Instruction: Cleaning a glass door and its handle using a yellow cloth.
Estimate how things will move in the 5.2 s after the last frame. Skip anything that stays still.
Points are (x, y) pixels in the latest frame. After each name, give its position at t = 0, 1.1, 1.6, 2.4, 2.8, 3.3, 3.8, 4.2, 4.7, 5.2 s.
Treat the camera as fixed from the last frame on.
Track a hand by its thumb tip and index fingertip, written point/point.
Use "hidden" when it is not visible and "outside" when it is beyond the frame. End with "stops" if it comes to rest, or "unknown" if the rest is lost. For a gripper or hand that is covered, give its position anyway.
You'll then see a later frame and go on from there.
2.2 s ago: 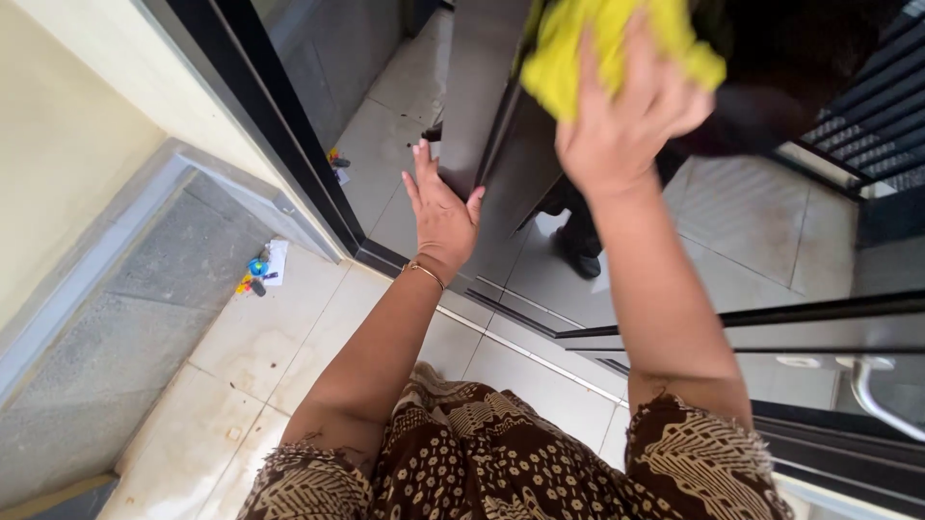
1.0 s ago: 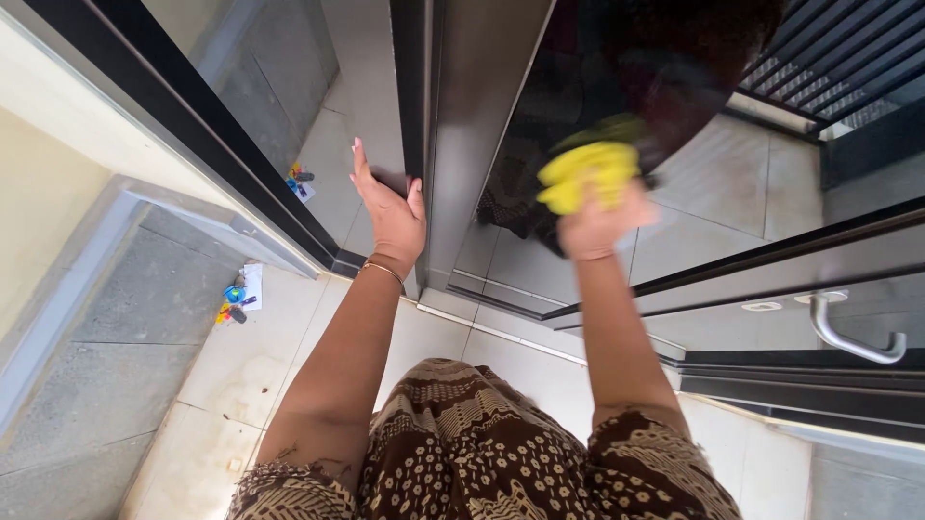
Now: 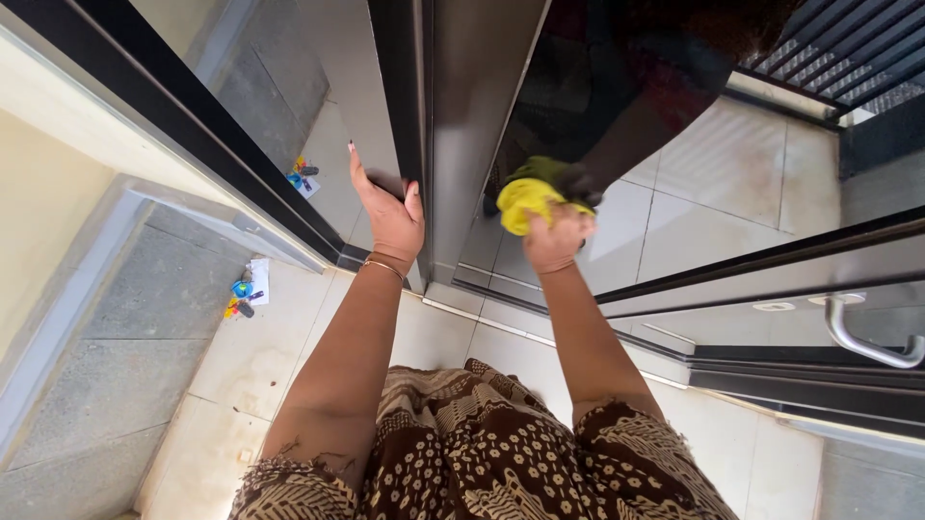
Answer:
yellow cleaning cloth: (532, 204) (527, 217) (570, 174) (538, 174) (523, 174) (552, 200) (619, 196) (562, 276) outside (562, 263)
left hand: (411, 180)/(351, 149) (405, 183)/(350, 150) (406, 182)/(351, 154) (408, 182)/(353, 151) (410, 185)/(351, 154) (403, 185)/(349, 155) (401, 185)/(347, 163) (402, 187)/(347, 166) (398, 181)/(344, 167) (396, 182)/(339, 171)
right hand: (535, 216)/(528, 207) (542, 245)/(537, 212) (560, 203)/(568, 177) unknown

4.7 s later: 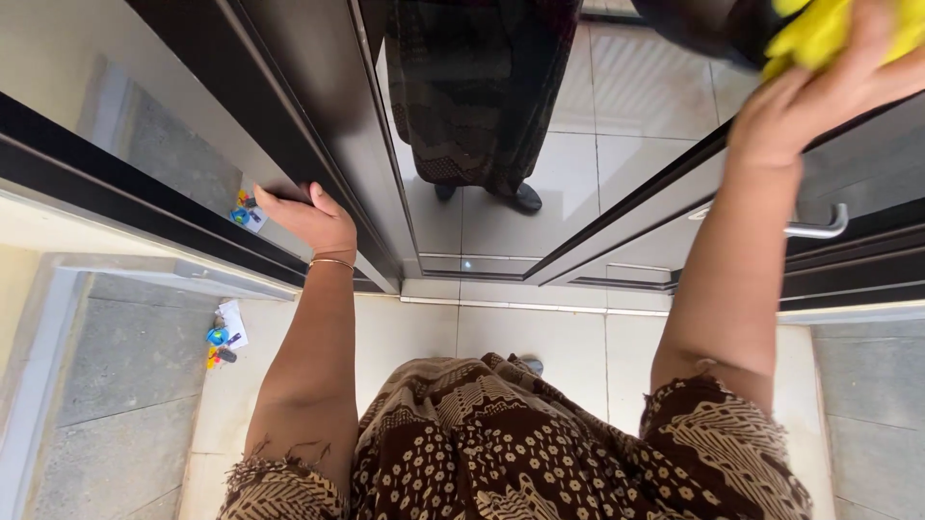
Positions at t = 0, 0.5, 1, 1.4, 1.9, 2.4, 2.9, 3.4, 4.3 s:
yellow cleaning cloth: (838, 32) (499, 222) outside (418, 120) (302, 50) (386, 222) (351, 267) (107, 289) outside
left hand: (314, 181)/(255, 180) (312, 183)/(253, 185) (319, 187)/(264, 183) (315, 188)/(257, 185) (312, 188)/(258, 181) (327, 192)/(267, 183) (302, 258)/(294, 259) (110, 277)/(65, 277) outside
right hand: (821, 56)/(868, 10) (522, 231)/(507, 223) outside (413, 155)/(406, 145) (329, 75)/(291, 47) (388, 244)/(378, 232) (352, 245)/(342, 244) (148, 176)/(150, 87) (313, 185)/(356, 107)

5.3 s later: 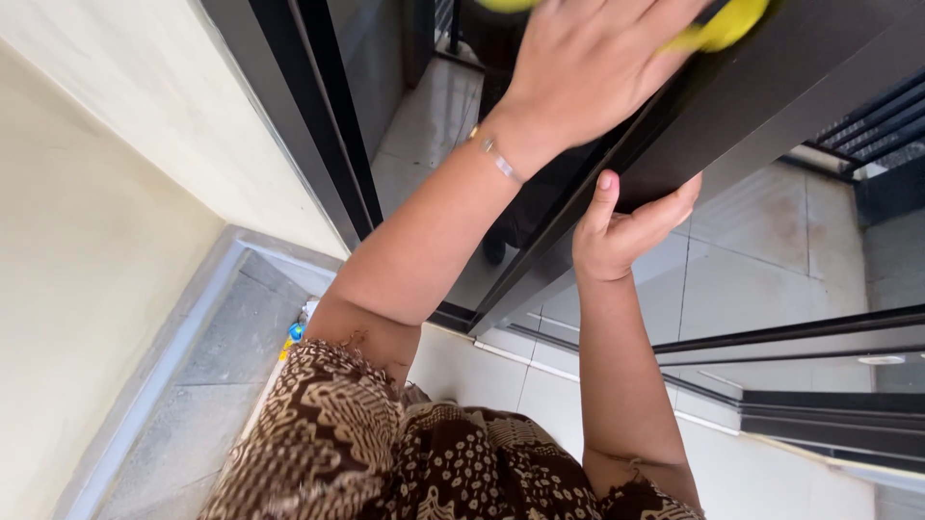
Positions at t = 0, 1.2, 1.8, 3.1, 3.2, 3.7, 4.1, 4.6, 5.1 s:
yellow cleaning cloth: hidden (451, 198) (449, 178) (419, 216) (409, 214) (582, 73) (403, 186) (564, 13) (412, 181)
right hand: (605, 175)/(696, 154) (581, 193)/(675, 177) (569, 194)/(656, 179) (594, 198)/(687, 177) (595, 198)/(687, 175) (602, 194)/(693, 173) (612, 190)/(704, 171) (602, 195)/(694, 172) (612, 201)/(705, 177)

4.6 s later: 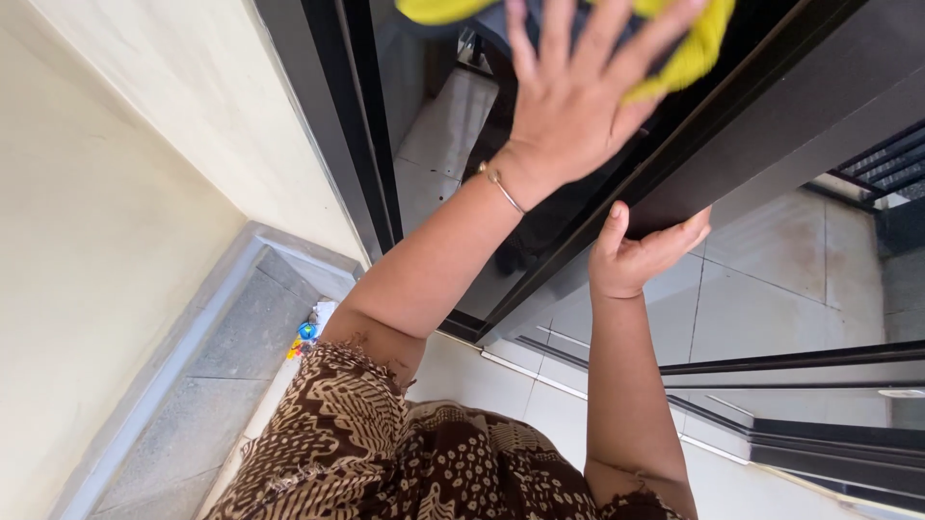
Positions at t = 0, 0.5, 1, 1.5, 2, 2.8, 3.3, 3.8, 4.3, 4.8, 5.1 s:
yellow cleaning cloth: (593, 26) (429, 178) outside (445, 167) hidden hidden (668, 71) outside (789, 311) (706, 266) (675, 249)
left hand: (648, 87)/(662, 15) (464, 177)/(420, 156) outside (497, 187)/(474, 150) unknown
right hand: (615, 204)/(706, 189) (624, 210)/(716, 194) (613, 217)/(704, 195) (628, 221)/(718, 202) (619, 214)/(708, 192) (626, 208)/(713, 186) (646, 208)/(741, 186) (654, 221)/(717, 195) (812, 307)/(798, 270) unknown

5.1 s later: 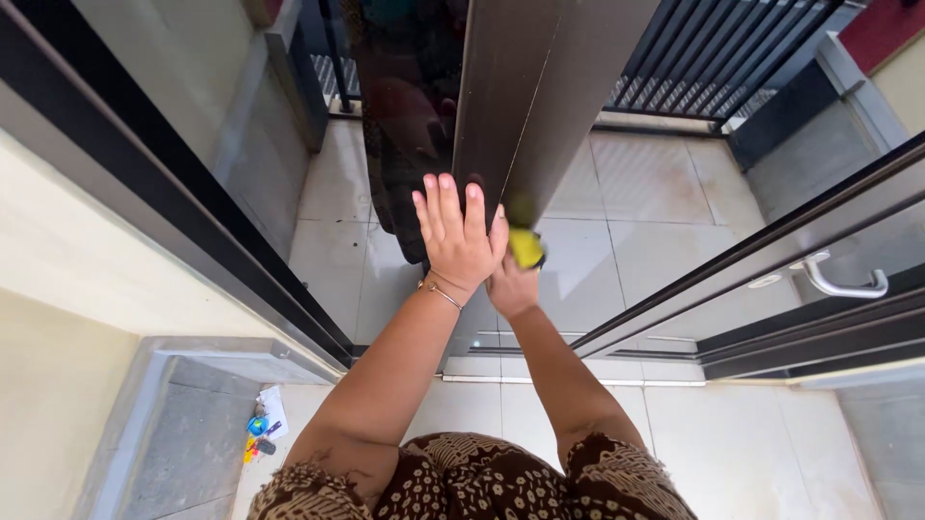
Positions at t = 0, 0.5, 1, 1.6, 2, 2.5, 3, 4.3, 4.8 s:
yellow cleaning cloth: (523, 246) (600, 174) (594, 264) (654, 119) (600, 266) (677, 111) (591, 274) (549, 229) (671, 253)
left hand: (500, 209)/(472, 182) (488, 205)/(479, 184) (501, 218)/(491, 197) (499, 206)/(496, 185) (487, 213)/(476, 191) (465, 221)/(463, 192) (480, 217)/(500, 183) (461, 216)/(486, 189) (464, 215)/(484, 188)
right hand: (494, 255)/(499, 227) (543, 184)/(602, 160) (624, 238)/(645, 218) (717, 82)/(760, 75) (642, 253)/(653, 262) (726, 55)/(788, 38) (621, 262)/(629, 281) (525, 221)/(571, 222) (682, 242)/(691, 250)

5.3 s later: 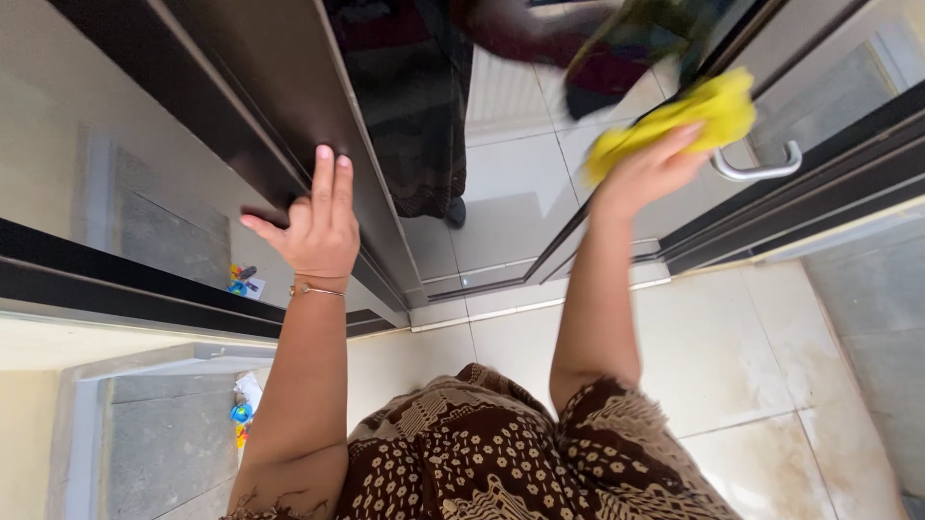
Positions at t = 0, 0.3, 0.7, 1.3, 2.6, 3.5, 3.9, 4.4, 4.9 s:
yellow cleaning cloth: (679, 124) (809, 47) (627, 199) (708, 157) (497, 197) (445, 222) (423, 233) (575, 20) (556, 183)
left hand: (321, 190)/(336, 156) (321, 191)/(331, 158) (320, 201)/(327, 168) (315, 208)/(321, 171) (291, 218)/(296, 186) (320, 227)/(303, 218) (301, 214)/(301, 178) stops
right hand: (686, 129)/(691, 118) (772, 44)/(843, 26) (634, 181)/(647, 179) (651, 147)/(707, 135) (500, 195)/(506, 178) unknown

